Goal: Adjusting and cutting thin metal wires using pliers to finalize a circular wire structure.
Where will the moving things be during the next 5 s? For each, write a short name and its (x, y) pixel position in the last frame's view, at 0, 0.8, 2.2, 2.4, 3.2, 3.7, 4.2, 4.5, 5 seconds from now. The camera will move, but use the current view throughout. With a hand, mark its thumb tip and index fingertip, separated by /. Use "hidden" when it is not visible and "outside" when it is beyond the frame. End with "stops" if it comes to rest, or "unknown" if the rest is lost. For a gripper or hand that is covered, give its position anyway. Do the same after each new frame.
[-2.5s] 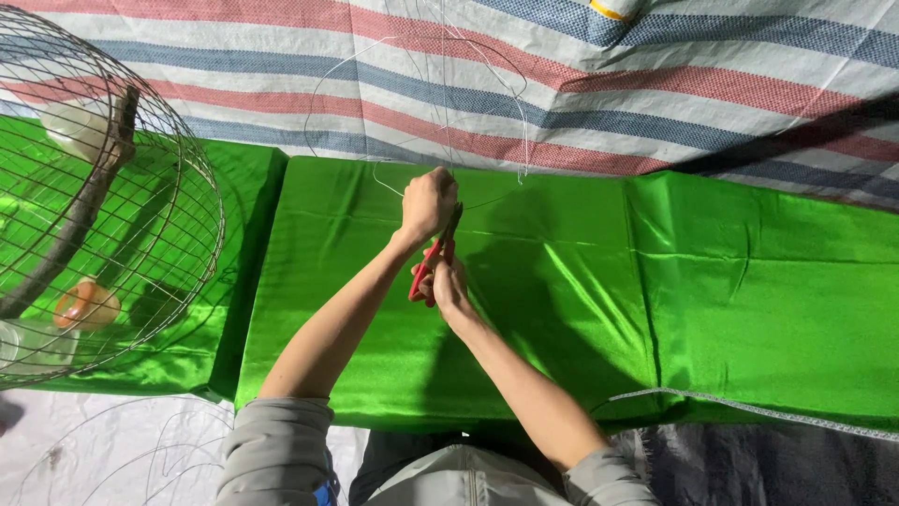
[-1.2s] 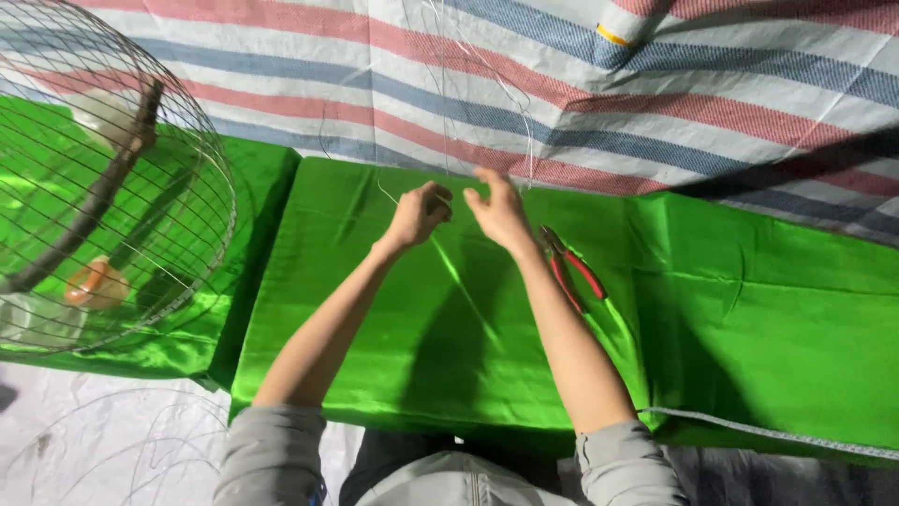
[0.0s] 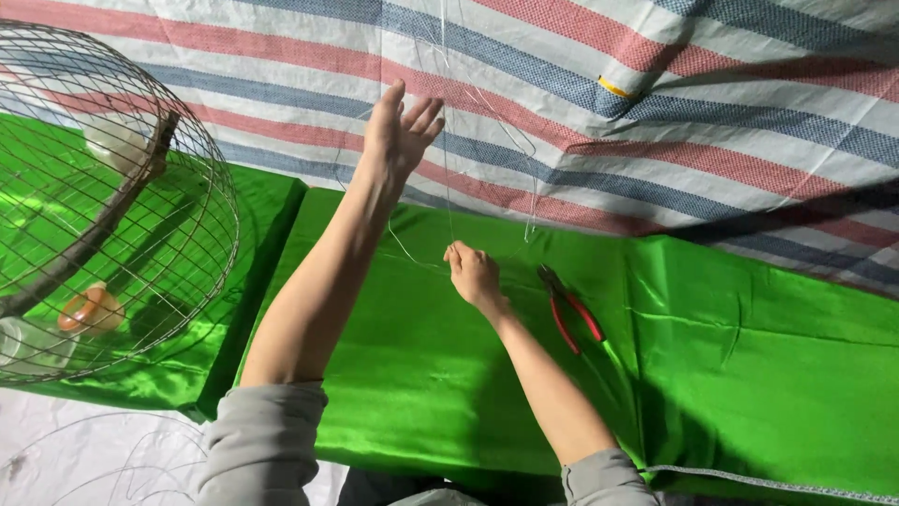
circular thin wire frame: (452, 176) (461, 225) (474, 230) (476, 220) (477, 222) (475, 223) (477, 224) (474, 220) (471, 216)
left hand: (402, 85)/(404, 94) (414, 263)/(422, 259) (441, 248)/(440, 234) (424, 295)/(421, 291) (445, 302)/(448, 301) (442, 303)/(446, 305) (440, 301)/(448, 307) (443, 296)/(447, 304) (441, 288)/(443, 298)
right hand: (453, 249)/(449, 261) (437, 307)/(434, 314) (447, 289)/(445, 299) (455, 278)/(450, 288) (456, 277)/(447, 284) (451, 287)/(444, 292) (449, 290)/(442, 286) (444, 287)/(442, 281) (440, 279)/(437, 279)

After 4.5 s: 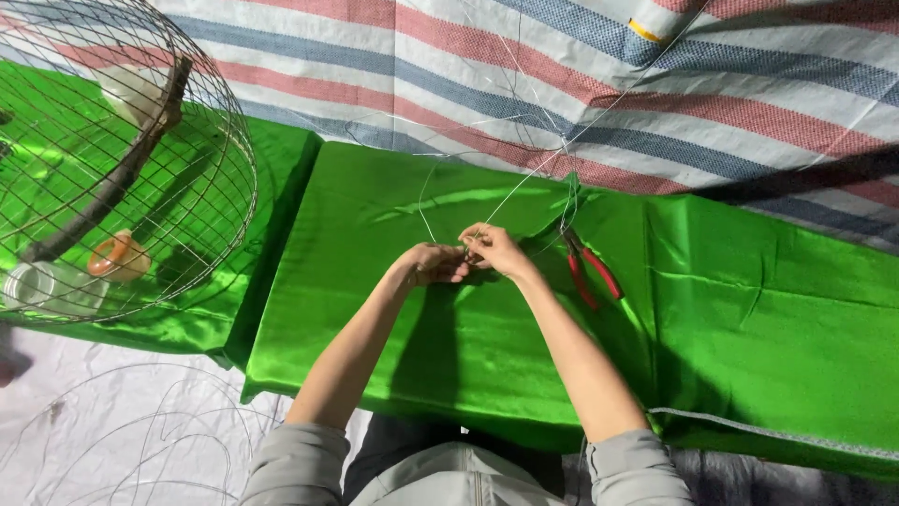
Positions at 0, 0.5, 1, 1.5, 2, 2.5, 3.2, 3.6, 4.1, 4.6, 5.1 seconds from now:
circular thin wire frame: (496, 171) (493, 168) (492, 168) (492, 169) (488, 168) (492, 168) (487, 166) (487, 163) (486, 161) stops
left hand: (463, 248)/(467, 257) (461, 241)/(463, 251) (457, 242)/(454, 250) (459, 243)/(459, 250) (462, 238)/(461, 246) (443, 247)/(431, 248) (476, 208)/(480, 214) (471, 202)/(477, 208) (468, 200)/(474, 204) (468, 198)/(474, 202) (465, 192)/(464, 199)
right hand: (465, 239)/(462, 234) (460, 232)/(457, 232) (458, 234)/(455, 236) (460, 231)/(457, 236) (447, 233)/(456, 233) (460, 240)/(455, 238) (454, 260)/(449, 266) (456, 239)/(448, 251) (455, 240)/(454, 240) stops

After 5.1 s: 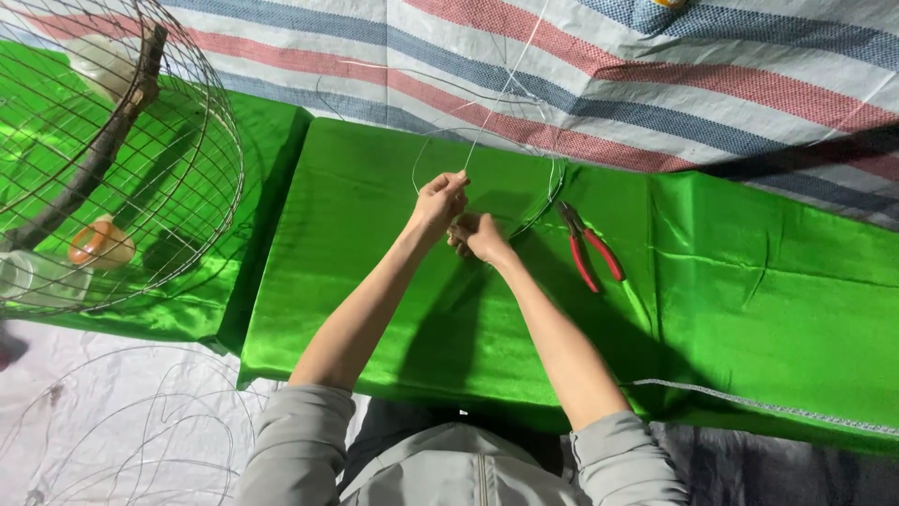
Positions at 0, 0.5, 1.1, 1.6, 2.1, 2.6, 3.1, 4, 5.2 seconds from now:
left hand: (465, 175)/(464, 183) (468, 172)/(469, 182) (460, 173)/(460, 182) (447, 169)/(450, 177) (449, 169)/(451, 178) (475, 174)/(474, 179) (432, 211)/(421, 206) (448, 210)/(453, 217) (448, 208)/(456, 224)
right hand: (449, 228)/(450, 227) (452, 220)/(449, 229) (450, 221)/(449, 221) (451, 221)/(450, 221) (453, 221)/(453, 219) (452, 219)/(452, 214) (455, 221)/(452, 219) (466, 208)/(459, 207) (457, 207)/(453, 213)

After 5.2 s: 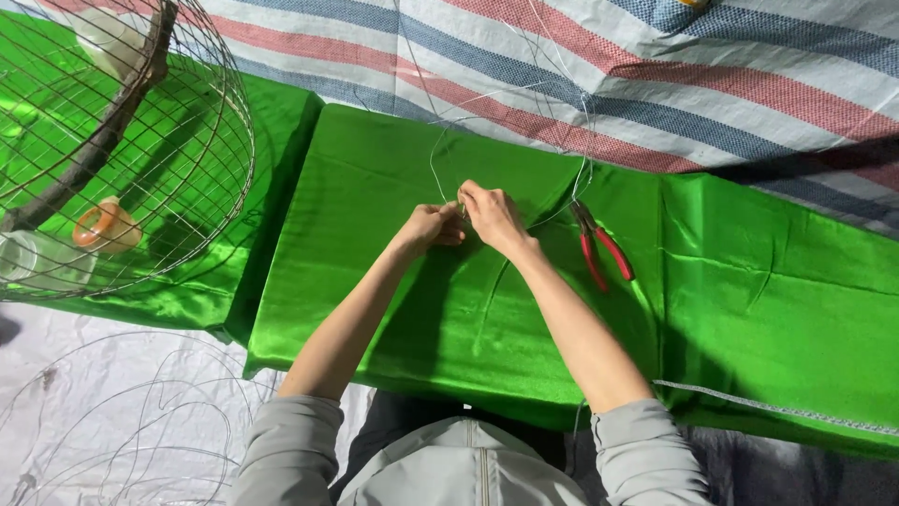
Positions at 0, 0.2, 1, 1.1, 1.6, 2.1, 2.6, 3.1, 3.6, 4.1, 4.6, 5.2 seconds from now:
left hand: (456, 201)/(462, 218) (459, 202)/(456, 212) (463, 211)/(462, 207) (466, 212)/(465, 207) (464, 212)/(464, 210) (463, 209)/(461, 210) (462, 209)/(460, 212) (465, 212)/(461, 215) (463, 225)/(463, 219) stops
right hand: (467, 200)/(463, 207) (466, 199)/(461, 206) (462, 199)/(458, 199) (463, 198)/(458, 200) (594, 222)/(612, 215) (584, 266)/(610, 247) (582, 265)/(605, 243) (442, 187)/(456, 160) (467, 165)/(458, 178) (467, 161)/(458, 176) (479, 152)/(467, 167) (490, 152)/(477, 165)

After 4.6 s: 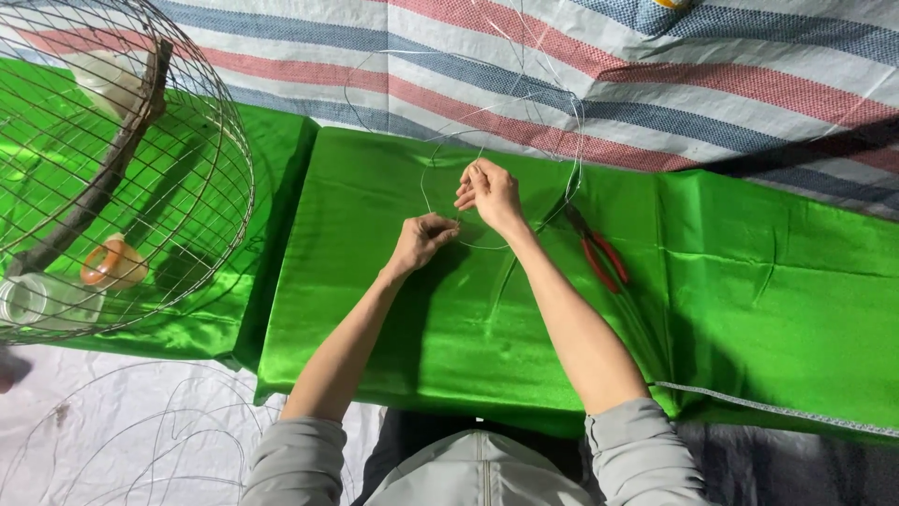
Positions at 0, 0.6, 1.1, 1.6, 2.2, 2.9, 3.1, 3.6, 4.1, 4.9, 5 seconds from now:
red-handled pliers: (594, 246) (594, 246) (594, 246) (594, 246) (594, 246) (597, 247) (592, 241) (600, 238) (529, 224) (490, 214) (495, 211)
right hand: (476, 166)/(464, 182) (486, 165)/(475, 179) (465, 170)/(456, 184) (458, 171)/(451, 183) (455, 228)/(455, 216) (603, 263)/(618, 251) (590, 268)/(609, 245) (599, 264)/(614, 258) (545, 247)/(536, 234) (535, 223)/(508, 206) (538, 222)/(514, 204)

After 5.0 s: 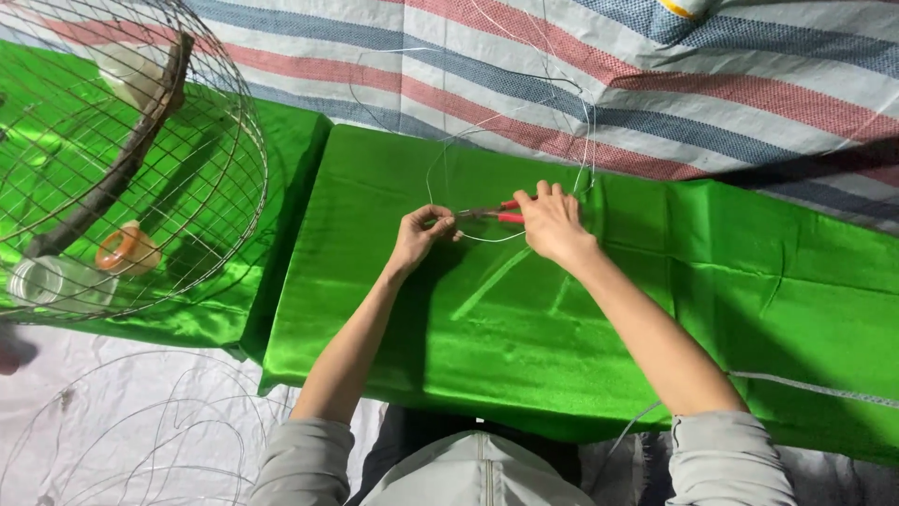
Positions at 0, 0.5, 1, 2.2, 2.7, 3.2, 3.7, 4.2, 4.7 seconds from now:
red-handled pliers: (500, 212) (495, 214) (494, 217) (488, 223) (490, 223) (491, 230) (493, 229) (495, 225) (496, 222)
left hand: (458, 220)/(456, 215) (460, 222)/(456, 216) (460, 222)/(457, 217) (450, 210)/(456, 193) (449, 212)/(458, 207) (418, 142)/(448, 164) (428, 134)/(443, 177) (419, 137)/(435, 180) (423, 135)/(432, 181)
right hand: (543, 224)/(520, 206) (528, 224)/(513, 209) (523, 236)/(513, 209) (501, 239)/(506, 228) (500, 238)/(504, 228) (499, 243)/(503, 226) (495, 245)/(501, 231) (499, 237)/(500, 229) (501, 236)/(507, 233)

